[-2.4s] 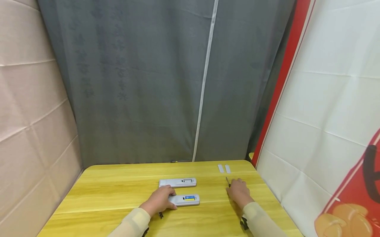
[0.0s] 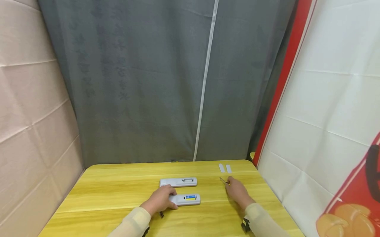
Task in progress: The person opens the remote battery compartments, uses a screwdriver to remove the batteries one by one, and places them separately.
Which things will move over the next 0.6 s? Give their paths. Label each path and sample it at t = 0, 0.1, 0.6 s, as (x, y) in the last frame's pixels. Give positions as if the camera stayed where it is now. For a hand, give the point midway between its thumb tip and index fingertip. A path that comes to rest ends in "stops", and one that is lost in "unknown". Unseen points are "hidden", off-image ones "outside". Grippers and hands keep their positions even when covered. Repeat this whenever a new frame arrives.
yellow-handled screwdriver: (229, 186) (227, 186) (218, 186)
right hand: (227, 186) (225, 186) (215, 189)

